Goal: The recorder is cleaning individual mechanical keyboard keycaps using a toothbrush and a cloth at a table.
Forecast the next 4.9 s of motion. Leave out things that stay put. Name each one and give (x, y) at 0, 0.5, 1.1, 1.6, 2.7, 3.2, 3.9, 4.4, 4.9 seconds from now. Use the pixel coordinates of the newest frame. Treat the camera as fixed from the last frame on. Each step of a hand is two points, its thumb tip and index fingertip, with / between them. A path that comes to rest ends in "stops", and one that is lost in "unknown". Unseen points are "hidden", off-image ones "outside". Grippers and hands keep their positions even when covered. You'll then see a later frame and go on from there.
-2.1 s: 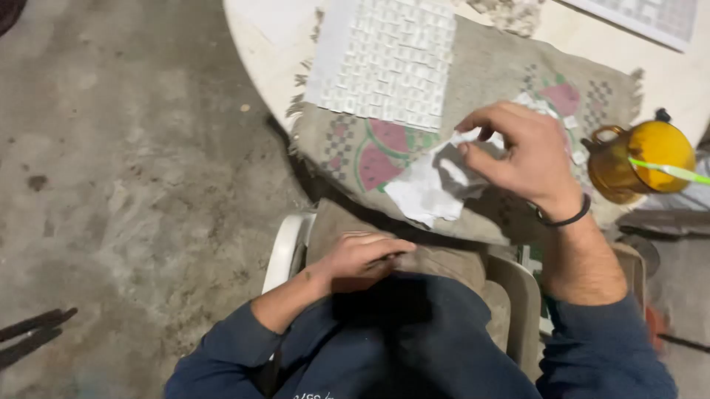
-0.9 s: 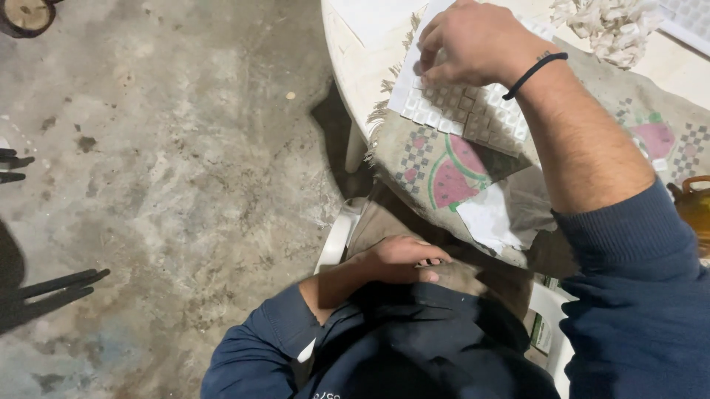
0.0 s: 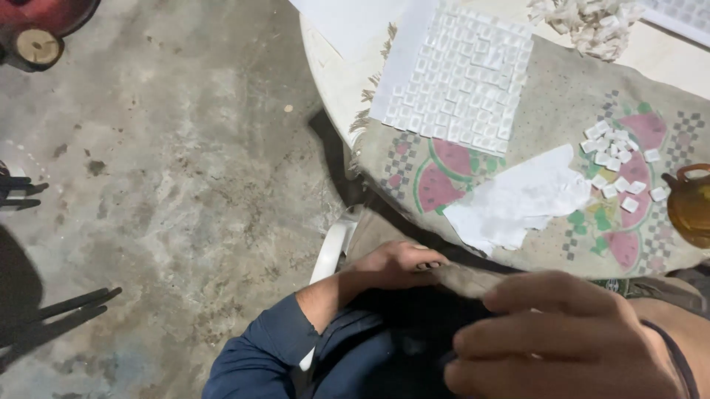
white cleaning cloth: (519, 199) (519, 199) (537, 198) (530, 206) (551, 176) (601, 187) (615, 203) stops
white keycap: (599, 182) (599, 182) (599, 182) (599, 182) (599, 182) (596, 174) (555, 240) (521, 243) (524, 232)
left hand: (433, 283)/(438, 267) (530, 303)/(558, 281) (517, 181)/(543, 162) (510, 192)/(523, 146) (514, 244)/(525, 186) (516, 240)/(535, 199) (529, 241)/(539, 223) (500, 251)/(504, 226) (507, 239)/(513, 225)
right hand: (482, 372)/(485, 359) outside (547, 244)/(560, 238) (528, 217)/(510, 196) (579, 225)/(581, 217) (572, 183)/(588, 168) (541, 244)/(561, 236) outside outside

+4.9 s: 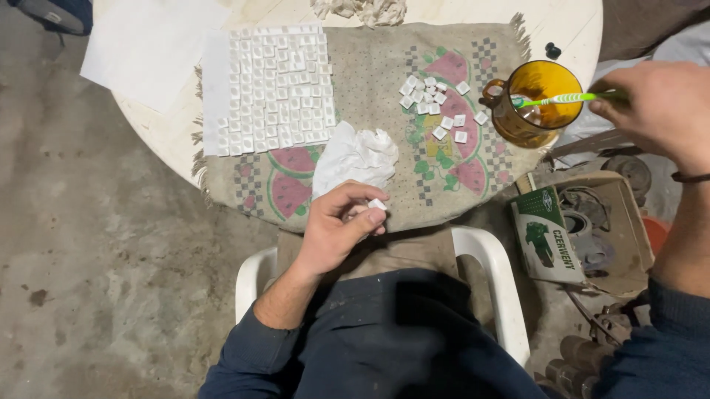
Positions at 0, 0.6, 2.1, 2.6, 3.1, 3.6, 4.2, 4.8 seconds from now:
green toothbrush: (588, 96) (578, 102) (434, 203) (439, 214) (435, 227) (429, 233) (430, 239) (411, 241)
white keycap: (377, 205) (377, 206) (391, 196) (387, 197) (386, 215) (383, 218) (371, 223) (361, 217)
left hand: (380, 216)/(382, 202) (380, 215)/(389, 197) (389, 204)/(396, 190) (387, 210)/(388, 192) (397, 228)/(394, 211) (380, 232)/(383, 213) (377, 237)/(377, 217) (359, 225)/(366, 208)
right hand: (589, 107)/(601, 92) (584, 112)/(583, 86) (445, 215)/(443, 197) (443, 221)/(444, 209) (434, 232)/(436, 221) (441, 230)/(438, 230) (442, 238)/(436, 240) (418, 239)/(418, 234)

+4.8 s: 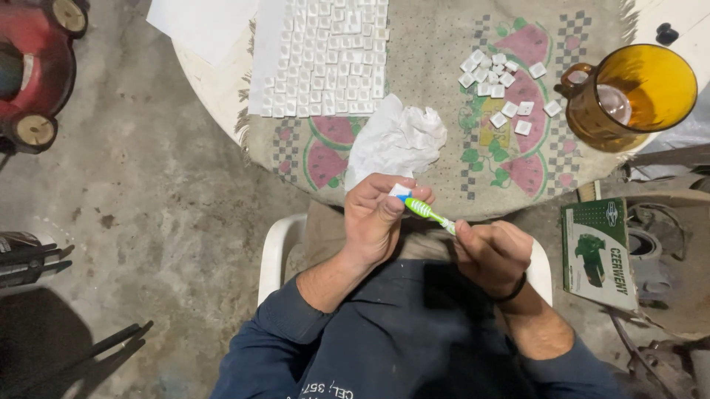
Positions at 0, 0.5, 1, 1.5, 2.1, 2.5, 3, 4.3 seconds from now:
green toothbrush: (449, 226) (462, 215) (463, 213) (459, 212) (446, 215) (453, 217) (448, 215) (426, 212)
white keycap: (399, 192) (415, 188) (405, 177) hidden hidden hidden (399, 173) (389, 162)
left hand: (397, 199)/(408, 182) (415, 193)/(433, 176) (407, 186)/(421, 174) (405, 185)/(419, 171) (407, 191)/(425, 180) (405, 191)/(421, 182) (390, 177)/(404, 169) (385, 169)/(390, 133)
right hand: (459, 225)/(459, 219) (465, 227)/(469, 212) (469, 227)/(471, 209) (468, 226)/(471, 207) (453, 223)/(459, 209) (456, 220)/(462, 211) (452, 225)/(455, 214) (432, 227)/(435, 207)

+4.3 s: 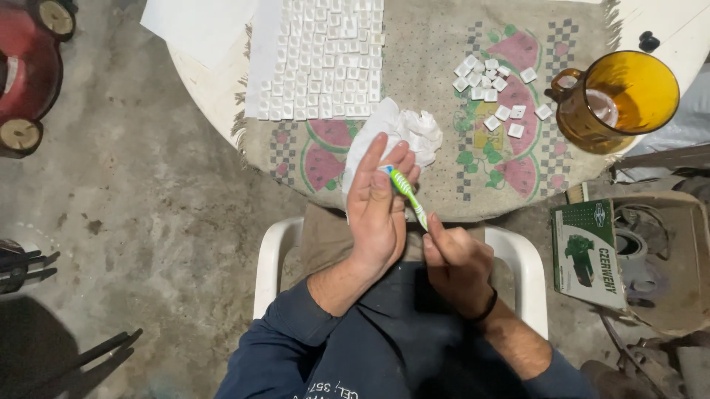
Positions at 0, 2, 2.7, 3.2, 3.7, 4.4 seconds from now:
white cleaning cloth: (399, 131) (399, 131) (397, 190) (409, 202) (432, 228) (428, 242)
green toothbrush: (422, 216) hidden (677, 88) stops
left hand: (380, 176)/(384, 141) (390, 178)/(404, 153) (423, 157)/(422, 141) (439, 176)/(438, 144) (446, 219)/(436, 195) (445, 222)/(461, 190)

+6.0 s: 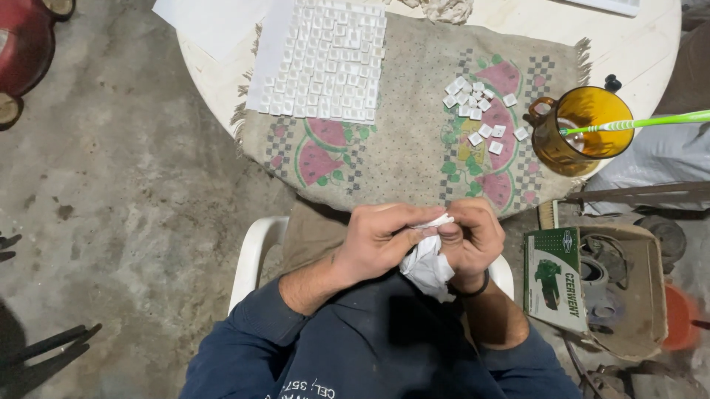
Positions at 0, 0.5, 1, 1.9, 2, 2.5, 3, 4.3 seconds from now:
white cleaning cloth: (428, 257) (431, 239) (417, 218) (420, 207) (423, 206) (424, 216) stops
left hand: (428, 231)/(437, 212) (420, 217)/(426, 197) (403, 198)/(404, 180) (395, 175)/(402, 167) (393, 175)/(399, 168) (401, 180)/(408, 185) (406, 196)/(413, 190) (418, 214)/(428, 197)
right hand: (439, 223)/(450, 214) (432, 214)/(445, 197) (428, 208)/(438, 184) (441, 196)/(447, 181) (444, 194)/(449, 180) (433, 191)/(447, 174) (435, 203)/(439, 185) (440, 213)/(456, 193)

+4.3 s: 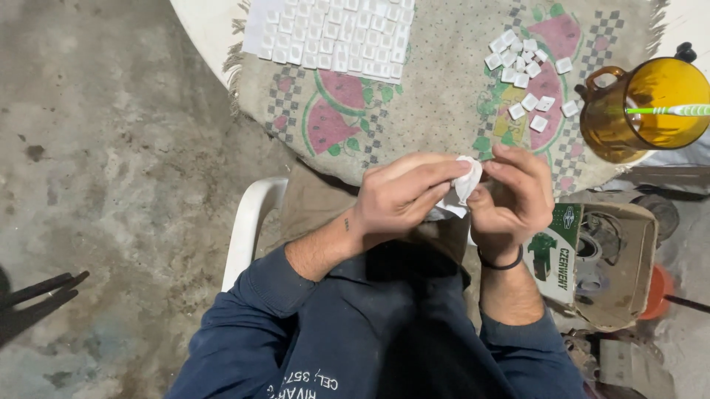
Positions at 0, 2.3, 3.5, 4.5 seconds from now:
white cleaning cloth: (463, 185) (384, 227) (381, 224) (375, 227)
left hand: (445, 181)/(464, 164) (377, 219)/(381, 208) (377, 215)/(381, 202) (372, 212)/(376, 204)
right hand: (471, 183)/(493, 158) (337, 4)/outside (321, 2)/outside unknown

